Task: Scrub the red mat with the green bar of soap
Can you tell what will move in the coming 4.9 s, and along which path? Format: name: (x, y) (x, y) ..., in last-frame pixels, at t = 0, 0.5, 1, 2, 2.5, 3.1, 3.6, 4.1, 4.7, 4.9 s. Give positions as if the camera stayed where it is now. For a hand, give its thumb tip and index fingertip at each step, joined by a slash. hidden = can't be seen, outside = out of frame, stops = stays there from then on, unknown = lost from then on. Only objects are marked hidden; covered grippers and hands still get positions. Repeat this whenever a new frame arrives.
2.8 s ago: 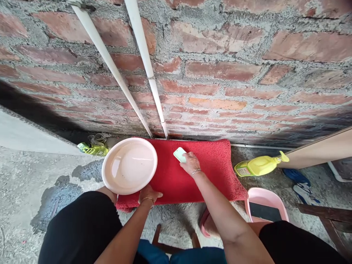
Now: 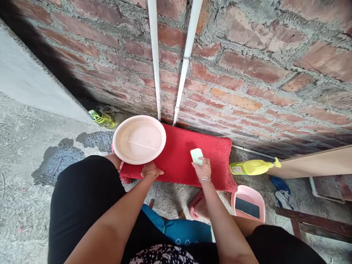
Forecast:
pale green soap bar: (197, 156) (200, 150) (194, 157) (181, 173) (173, 175) (182, 179) (192, 185) (188, 168) (211, 171) (218, 172)
left hand: (163, 173)/(155, 166) (163, 173)/(153, 166) (160, 171)/(154, 167) (149, 170)/(150, 167) (149, 169)/(150, 167) (152, 169)/(154, 168) (155, 168)/(157, 167) (154, 167)/(146, 167) (157, 172)/(149, 166) (157, 173)/(150, 167)

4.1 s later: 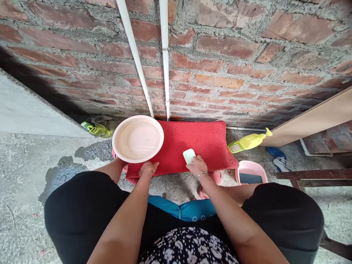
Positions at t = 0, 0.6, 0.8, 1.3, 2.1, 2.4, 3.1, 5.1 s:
pale green soap bar: (190, 156) (212, 154) (218, 153) (169, 141) (192, 137) (170, 133) (205, 133) (224, 135)
left hand: (158, 162)/(150, 165) (162, 167)/(153, 163) stops

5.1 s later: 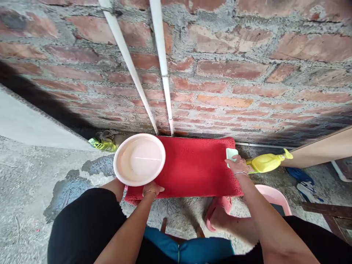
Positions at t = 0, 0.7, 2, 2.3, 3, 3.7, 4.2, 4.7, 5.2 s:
pale green soap bar: (232, 155) (187, 153) (200, 160) (244, 173) (237, 183) (239, 191) (216, 172) (207, 173) (173, 167)
right hand: (226, 160)/(232, 158) (186, 161)/(189, 156) (198, 169)/(202, 163) (234, 177)/(241, 176) (234, 189)/(238, 186) (234, 197)/(239, 196) (216, 182)/(219, 176) (202, 179)/(208, 177) (168, 175)/(174, 171)

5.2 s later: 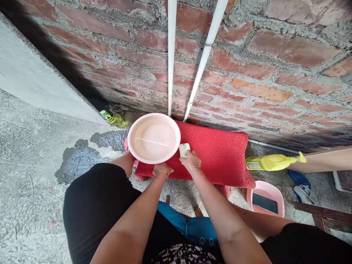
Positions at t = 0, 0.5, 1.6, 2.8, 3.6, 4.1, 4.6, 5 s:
pale green soap bar: (185, 151) (249, 177) (240, 182) (232, 185) (188, 175) (202, 169) (193, 167) (194, 165)
left hand: (173, 172)/(164, 165) (173, 170)/(164, 164) (173, 170)/(165, 165) (173, 170)/(165, 165) (169, 161)/(165, 161) (184, 168)/(181, 171) (193, 169)/(183, 165) (201, 174)/(191, 159)
right hand: (180, 158)/(185, 155) (241, 176)/(246, 180) (231, 184)/(236, 188) (223, 188)/(227, 191) (184, 184)/(189, 179) (196, 175)/(201, 175) (200, 175)/(197, 171) (220, 170)/(218, 170)

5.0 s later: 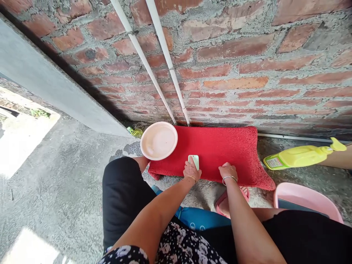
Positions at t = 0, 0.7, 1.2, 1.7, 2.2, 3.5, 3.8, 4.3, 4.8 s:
pale green soap bar: (194, 162) (175, 159) (182, 155) (183, 148) (182, 142) (207, 141) (183, 130) (199, 128) (228, 137)
left hand: (201, 171)/(191, 157) (178, 168)/(173, 158) (187, 162)/(180, 153) (189, 154)/(182, 147) (188, 146)/(180, 141) (210, 147)/(204, 139) (189, 132)/(181, 130) (205, 135)/(198, 130) (232, 143)/(224, 134)
right hand: (222, 167)/(222, 168) (220, 166)/(222, 167) (220, 167)/(223, 168) (228, 167)/(235, 169) stops

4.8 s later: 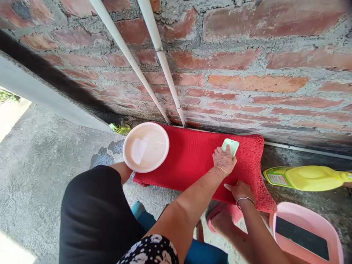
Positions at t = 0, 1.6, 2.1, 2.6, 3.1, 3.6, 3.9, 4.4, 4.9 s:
pale green soap bar: (230, 148) (189, 172) (187, 176) (183, 180) (194, 166) (210, 159) (229, 164) (213, 151) (193, 136)
left hand: (234, 156)/(226, 144) (192, 185)/(187, 171) unknown

